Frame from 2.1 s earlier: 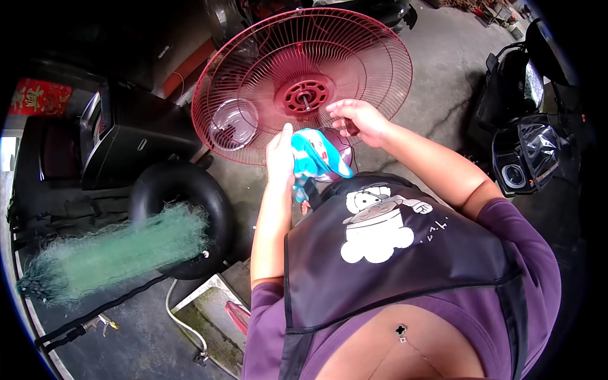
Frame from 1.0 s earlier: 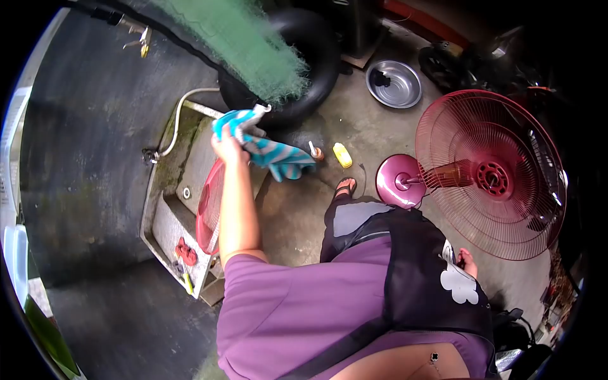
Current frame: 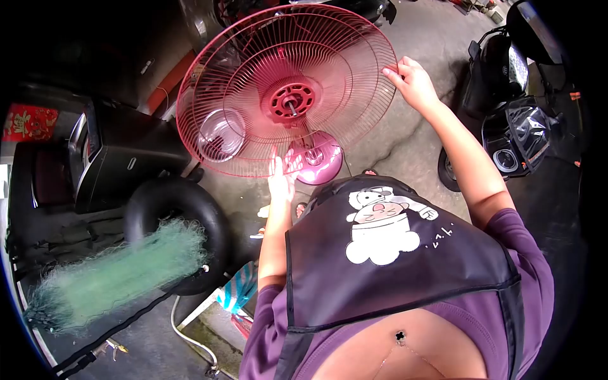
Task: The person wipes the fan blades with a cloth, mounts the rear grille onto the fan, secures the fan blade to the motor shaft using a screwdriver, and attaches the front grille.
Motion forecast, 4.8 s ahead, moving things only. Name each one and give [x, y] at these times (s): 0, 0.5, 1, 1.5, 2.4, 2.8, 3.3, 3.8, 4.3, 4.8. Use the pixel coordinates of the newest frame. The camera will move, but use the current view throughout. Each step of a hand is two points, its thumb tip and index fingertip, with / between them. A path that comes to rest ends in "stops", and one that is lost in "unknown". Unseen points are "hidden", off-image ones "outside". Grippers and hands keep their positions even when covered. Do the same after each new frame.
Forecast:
red wire rear fan grille: [288, 92] [285, 88] [285, 85] [286, 85] [289, 84] [293, 82] [294, 78] [299, 82] stops
red plastic locking nut: hidden hidden [412, 82] [374, 86] [296, 103] [287, 95] stops
left hand: [277, 158]/[276, 148] [265, 155]/[272, 153] [262, 153]/[267, 154] stops
right hand: [385, 74]/[388, 71] [384, 77]/[391, 79] [393, 80]/[404, 63] [346, 174]/[350, 178] [293, 118]/[296, 91] [279, 109]/[283, 84] [274, 103]/[300, 85] [276, 131]/[307, 131] [287, 136]/[307, 108] [289, 112]/[279, 85]

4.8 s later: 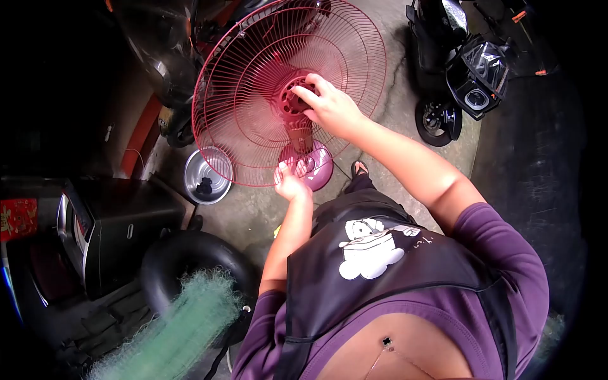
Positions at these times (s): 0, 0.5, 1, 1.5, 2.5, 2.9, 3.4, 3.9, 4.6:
left hand: [280, 163]/[284, 162] [282, 162]/[285, 162] [280, 166]/[283, 164] [287, 171]/[295, 176] [306, 90]/[314, 112] [312, 85]/[313, 102] [317, 90]/[295, 111] [326, 87]/[301, 111] [316, 89]/[310, 105]
right hand: [308, 114]/[296, 88] [294, 92]/[308, 105] [292, 100]/[313, 91] [311, 101]/[318, 119] [406, 51]/[404, 48] [408, 59]/[406, 58] [418, 66]/[416, 65] [415, 68]/[413, 66] [386, 81]/[362, 50]

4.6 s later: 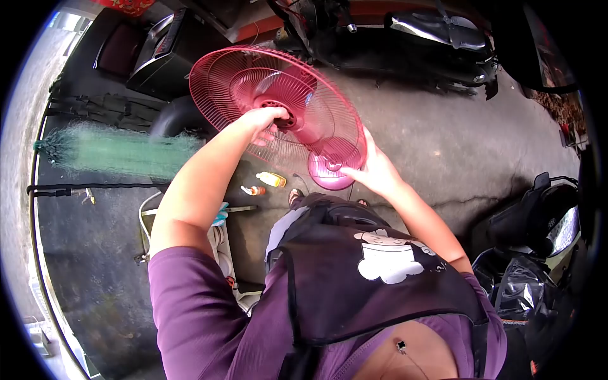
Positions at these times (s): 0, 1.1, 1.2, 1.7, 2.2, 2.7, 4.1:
left hand: [288, 115]/[282, 122] [296, 118]/[270, 111] [296, 120]/[268, 111] [289, 125]/[263, 109] [289, 121]/[269, 113] [259, 108]/[284, 128] [266, 110]/[274, 134]
right hand: [348, 166]/[365, 124] [365, 147]/[362, 132] [364, 149]/[361, 131] [358, 152]/[356, 132] [355, 156]/[361, 132] [293, 140]/[288, 140] [277, 115]/[277, 132]

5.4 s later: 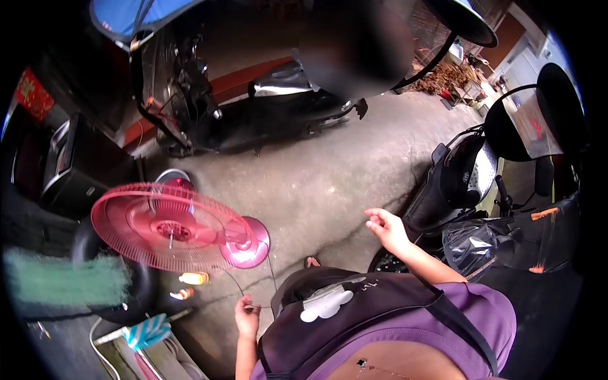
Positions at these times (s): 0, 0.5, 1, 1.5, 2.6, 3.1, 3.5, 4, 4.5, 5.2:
blue and white striped cloth: [147, 332] [147, 332] [147, 332] [147, 332] [147, 332] [147, 332] [147, 332] [147, 332] [140, 336] [97, 359]
silver four-blade fan propeller: hidden hidden [300, 68] [303, 72] [371, 234] outside outside outside outside outside
left hand: [258, 306]/[250, 298] [318, 326]/[317, 327] [325, 264]/[324, 266] [351, 291]/[351, 294] [318, 375]/[316, 374] [322, 372]/[310, 367] outside outside outside outside
right hand: [368, 224]/[366, 214] [334, 150]/[332, 149] [311, 88]/[317, 89] [312, 83]/[313, 83] [367, 218]/[369, 215] [357, 352]/[347, 366] [346, 377]/[330, 379] [267, 373]/outside [140, 350]/[133, 341] [83, 376]/[85, 379]

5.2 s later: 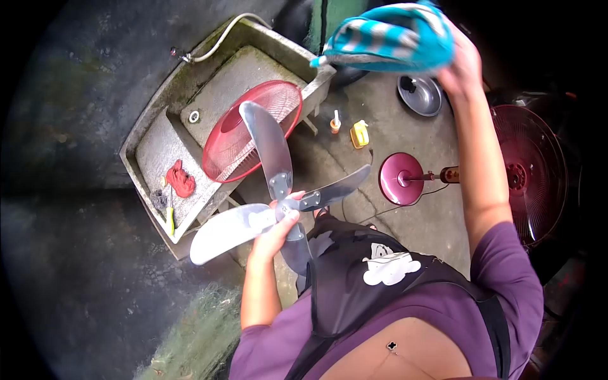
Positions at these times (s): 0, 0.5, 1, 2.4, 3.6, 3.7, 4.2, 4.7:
blue and white striped cloth: [389, 40] [458, 195] [490, 195] [457, 186] [414, 210] [407, 244] [402, 270] [440, 222]
silver four-blade fan propeller: [286, 209] [447, 251] [467, 292] [466, 244] [499, 180] [485, 191] [484, 198] [472, 177]
left hand: [299, 214]/[299, 197] [448, 271]/[452, 246] [469, 309]/[470, 283] [481, 251]/[475, 212] [491, 208]/[498, 176] [490, 206]/[496, 177] [488, 204]/[492, 182] [465, 181]/[477, 163]
right hand: [444, 18]/[414, 7] [477, 247]/[492, 240] [504, 210]/[516, 198] [488, 191]/[490, 181] [425, 291]/[429, 283] [420, 331]/[426, 321] [428, 338]/[439, 324] [464, 258]/[465, 246]

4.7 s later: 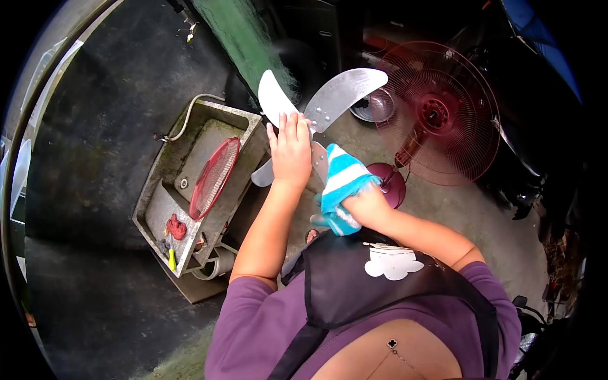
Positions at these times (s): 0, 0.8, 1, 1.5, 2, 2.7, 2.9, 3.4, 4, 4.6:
blue and white striped cloth: [344, 187] [388, 166] [412, 159] [327, 188] [354, 137] [342, 133] [376, 98] [341, 146] [245, 117] [233, 150]
silver four-blade fan propeller: [307, 130] [310, 163] [287, 158] [296, 136] [304, 150] [294, 189] [329, 196] [276, 244] [243, 271] [246, 314]
left hand: [305, 136]/[300, 118] [295, 163]/[318, 149] [266, 148]/[295, 144] [253, 137]/[297, 120] [299, 149]/[305, 136] [317, 178]/[302, 147] [338, 196]/[338, 175] [332, 200]/[336, 177] [248, 266]/[241, 259] [245, 312]/[242, 313]
right hand: [337, 194]/[332, 184] [373, 169]/[373, 159] [423, 146]/[432, 130] [316, 218]/[309, 197] [320, 168]/[314, 141] [308, 162]/[304, 137] [356, 78]/[360, 66] [305, 177]/[300, 169] [216, 108]/[216, 101] [218, 158]/[216, 150]

